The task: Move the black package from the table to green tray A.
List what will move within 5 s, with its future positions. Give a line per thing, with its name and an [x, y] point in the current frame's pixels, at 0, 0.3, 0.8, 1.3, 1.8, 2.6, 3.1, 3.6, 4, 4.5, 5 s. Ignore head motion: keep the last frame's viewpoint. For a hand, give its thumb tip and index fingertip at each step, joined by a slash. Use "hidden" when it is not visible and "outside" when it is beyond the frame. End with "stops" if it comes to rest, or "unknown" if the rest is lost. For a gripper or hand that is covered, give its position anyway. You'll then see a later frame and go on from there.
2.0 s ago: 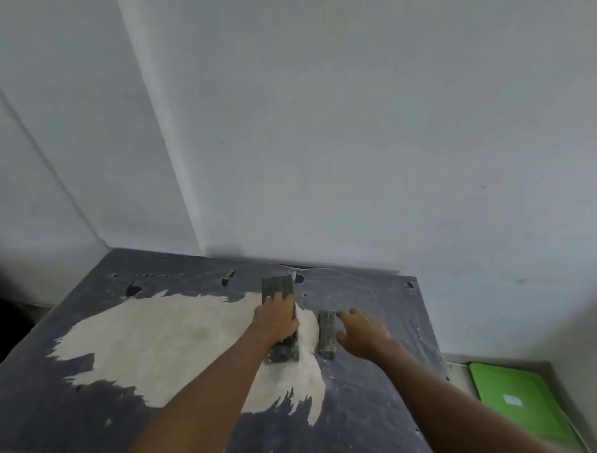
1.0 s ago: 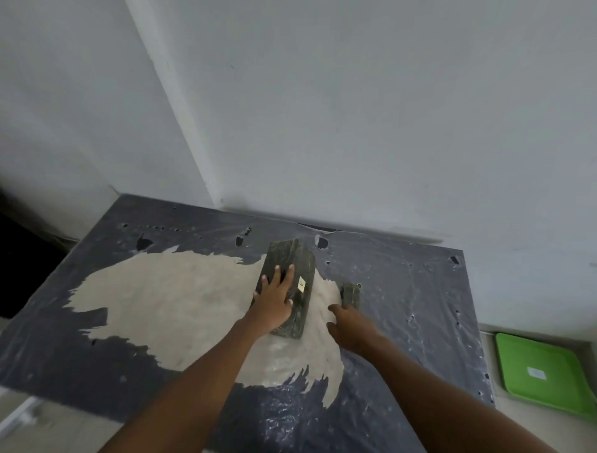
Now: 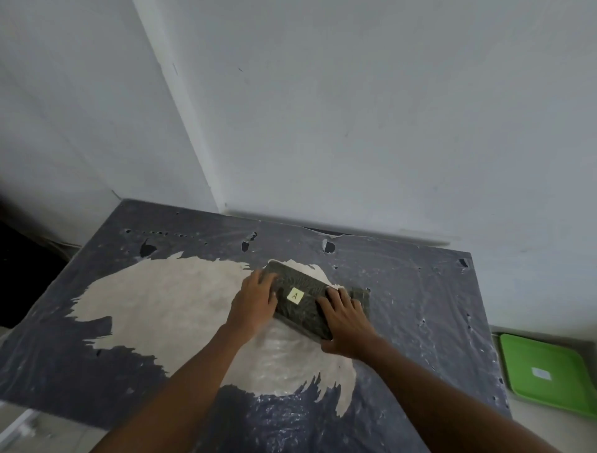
large black wrapped package labeled A: [304, 302] [307, 307] [313, 311] [401, 320] outside outside [594, 392] [506, 368] [477, 358] [450, 337] [445, 334]
left hand: [274, 291]/[276, 274] [286, 333]/[296, 276] [294, 335]/[299, 283] [384, 353]/[380, 288] outside outside [586, 422]/[565, 358] [501, 387]/[494, 347] [475, 377]/[471, 340] [446, 350]/[445, 320] [441, 344]/[443, 320]
right hand: [318, 346]/[318, 298] [328, 347]/[321, 301] [333, 343]/[341, 289] [422, 359]/[439, 296] outside outside outside [537, 385]/[541, 362] [509, 384]/[514, 361] [478, 377]/[480, 358] [476, 379]/[478, 362]

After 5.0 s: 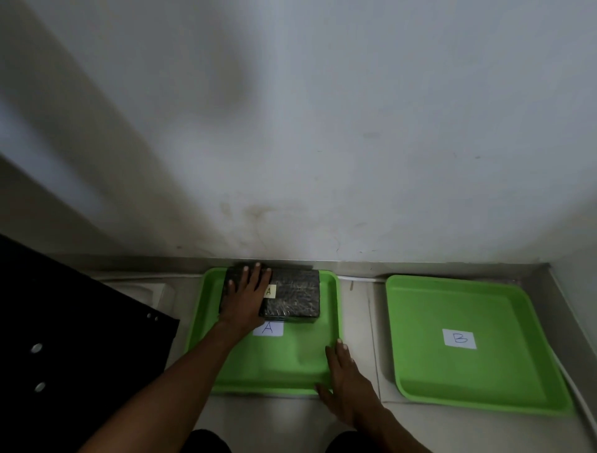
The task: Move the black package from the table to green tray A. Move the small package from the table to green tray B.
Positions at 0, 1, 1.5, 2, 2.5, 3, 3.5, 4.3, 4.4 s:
left hand: [261, 316]/[265, 267] [249, 356]/[250, 299] unknown
right hand: [316, 382]/[329, 342] [339, 384]/[347, 327] unknown

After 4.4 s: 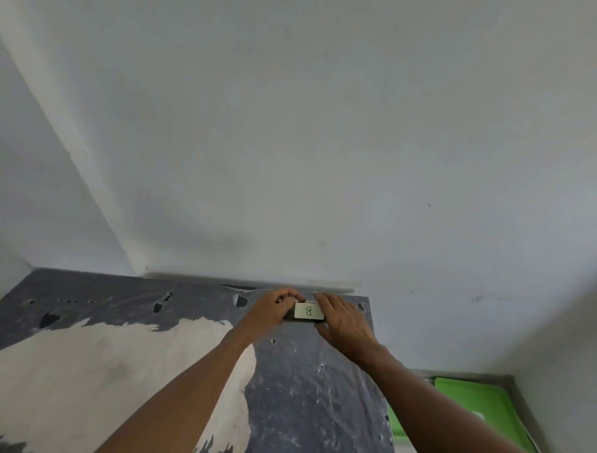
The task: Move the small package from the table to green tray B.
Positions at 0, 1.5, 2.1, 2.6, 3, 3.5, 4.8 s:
small dark package labeled B: [308, 312] [420, 357] [581, 420] [585, 401] [571, 408] [508, 427] [474, 405]
left hand: [290, 299]/[302, 303] [415, 354]/[419, 350] [594, 417]/[588, 405] [552, 394]/[553, 393] [538, 409]/[535, 402] [492, 432]/[490, 425] [448, 412]/[445, 400]
right hand: [318, 320]/[318, 293] [437, 385]/[440, 354] outside outside outside/[584, 397] [525, 439]/[518, 423] [485, 408]/[478, 398]

